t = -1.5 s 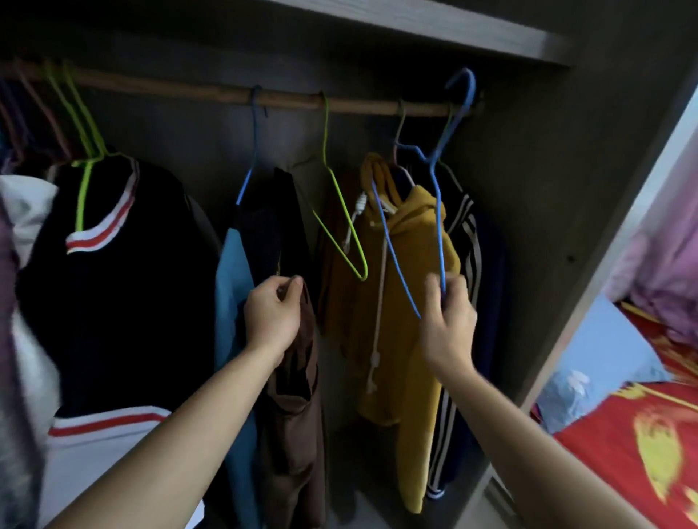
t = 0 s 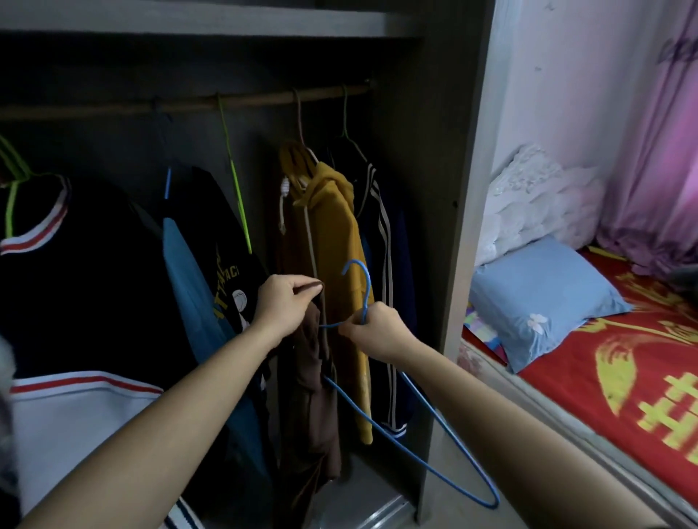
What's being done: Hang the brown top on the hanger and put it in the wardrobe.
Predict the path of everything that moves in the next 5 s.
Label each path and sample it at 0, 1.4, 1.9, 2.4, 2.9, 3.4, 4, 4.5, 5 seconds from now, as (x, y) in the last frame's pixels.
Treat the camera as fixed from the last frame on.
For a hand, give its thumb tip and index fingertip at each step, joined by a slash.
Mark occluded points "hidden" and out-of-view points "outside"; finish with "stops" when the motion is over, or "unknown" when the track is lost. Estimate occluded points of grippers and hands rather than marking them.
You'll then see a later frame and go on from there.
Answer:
blue wire hanger: (376, 365) (373, 289) (360, 290) (363, 258) (340, 265) (326, 270) (326, 275) (304, 269) (291, 278)
brown long-sleeved top: (309, 409) (332, 386) (343, 373) (363, 387) (343, 398) (345, 398) (344, 387) (343, 374) (340, 378)
left hand: (318, 285)/(318, 280) (313, 248)/(320, 254) (359, 245)/(353, 258) (343, 227)/(344, 241) (323, 239)/(324, 255) (302, 240)/(299, 261) (301, 240)/(302, 262) (277, 239)/(276, 263) (280, 249)/(276, 272)
right hand: (341, 323)/(350, 339) (419, 275)/(409, 286) (395, 285)/(387, 287) (343, 330)/(348, 295) (341, 376)/(351, 373) (370, 370)/(373, 361) (366, 384)/(364, 361) (423, 338)/(421, 330) (442, 330)/(439, 321)

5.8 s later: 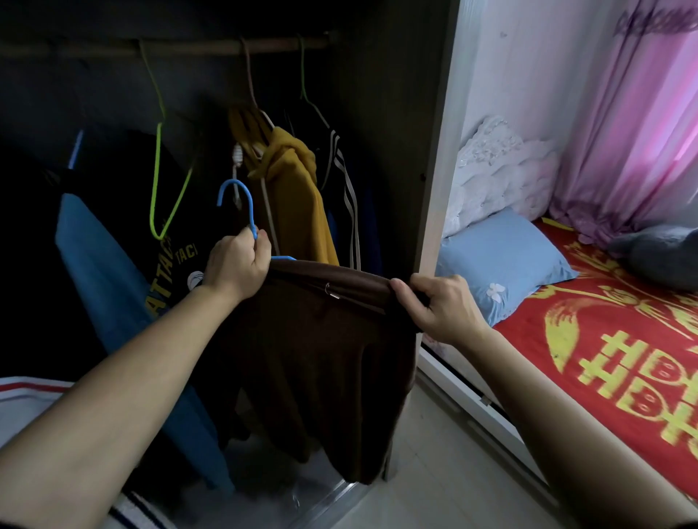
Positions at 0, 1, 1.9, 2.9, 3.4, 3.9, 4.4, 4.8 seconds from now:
blue wire hanger: (273, 260) (302, 261) (364, 262) (327, 228) (281, 195) (214, 93) (207, 117) (211, 120)
brown long-sleeved top: (322, 365) (332, 364) (336, 348) (346, 356) (320, 344) (260, 264) (238, 248) (253, 255)
left hand: (263, 232)/(259, 255) (308, 240)/(298, 259) (306, 230)/(290, 237) (295, 264)/(295, 250) (241, 216)/(252, 213) (154, 110)/(128, 73) (159, 110)/(129, 54) (154, 108)/(133, 77)
right hand: (396, 279)/(415, 301) (388, 253)/(406, 265) (394, 269)/(389, 268) (368, 238)/(360, 233) (318, 205)/(317, 212) (230, 105)/(233, 123) (208, 129)/(209, 141) (226, 136)/(226, 142)

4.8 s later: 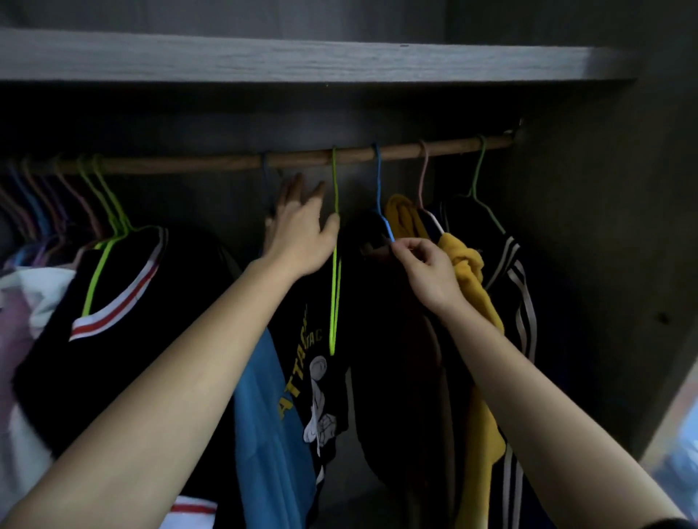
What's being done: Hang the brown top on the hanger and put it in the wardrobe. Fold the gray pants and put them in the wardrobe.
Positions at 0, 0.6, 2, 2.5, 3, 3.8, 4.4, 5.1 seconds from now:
brown long-sleeved top: (404, 382) (390, 397) hidden hidden hidden hidden hidden hidden
left hand: (334, 212)/(320, 182) (376, 416)/(364, 373) unknown
right hand: (396, 242)/(392, 246) (467, 448)/(485, 409) unknown

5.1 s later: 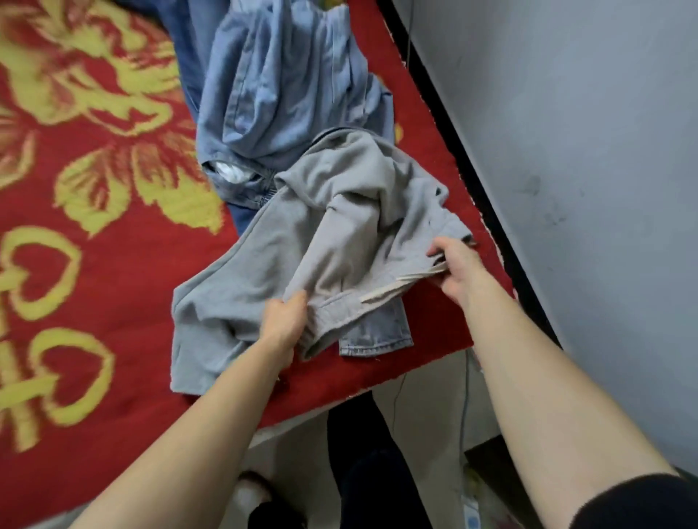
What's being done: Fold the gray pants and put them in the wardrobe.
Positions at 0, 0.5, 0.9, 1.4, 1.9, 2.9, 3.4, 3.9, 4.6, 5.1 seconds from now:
gray sweatpants: (322, 256) (103, 403) hidden outside outside outside outside (82, 370) (74, 360) (39, 347)
left hand: (301, 292)/(301, 309) outside unknown
right hand: (427, 256)/(430, 248) (64, 324)/(84, 294) unknown

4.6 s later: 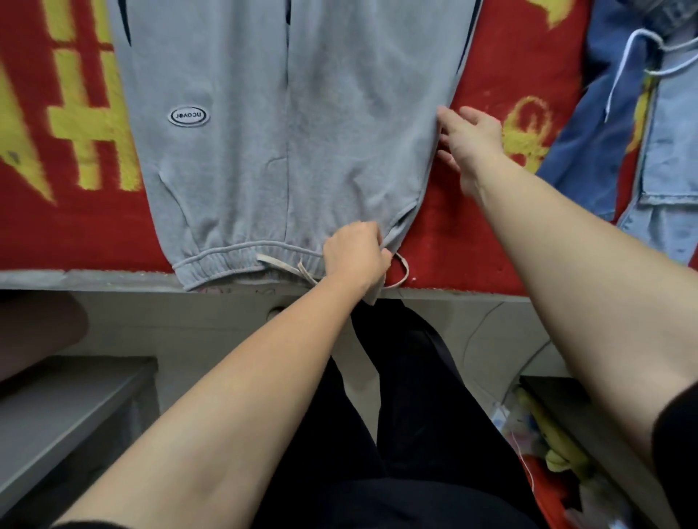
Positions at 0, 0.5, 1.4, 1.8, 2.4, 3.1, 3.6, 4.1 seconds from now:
gray sweatpants: (289, 125) (253, 79) (208, 103) (211, 113) (230, 149) (224, 66) outside outside
left hand: (382, 248)/(377, 242) (271, 222)/(260, 215) (141, 210)/(151, 227) (168, 209)/(165, 216) (186, 263)/(176, 261) outside outside outside
right hand: (434, 109)/(456, 114) (355, 46)/(376, 44) (133, 60)/(146, 36) (245, 194)/(277, 201) (258, 252)/(286, 246) outside outside outside

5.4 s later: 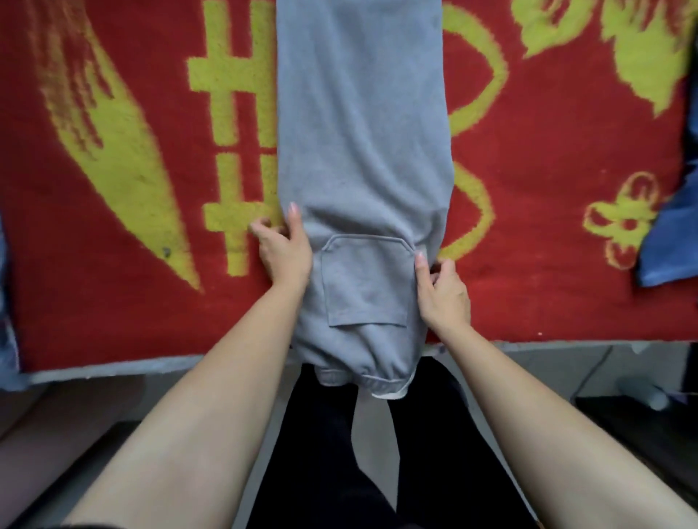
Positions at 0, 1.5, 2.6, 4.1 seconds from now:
gray sweatpants: (365, 175) (432, 387) (384, 235) (388, 192)
left hand: (291, 206)/(273, 218) (366, 493)/(330, 459) (351, 256)/(320, 249) (327, 155)/(310, 166)
right hand: (418, 256)/(430, 266) (479, 487)/(491, 440) (418, 251)/(440, 246) (457, 160)/(478, 145)

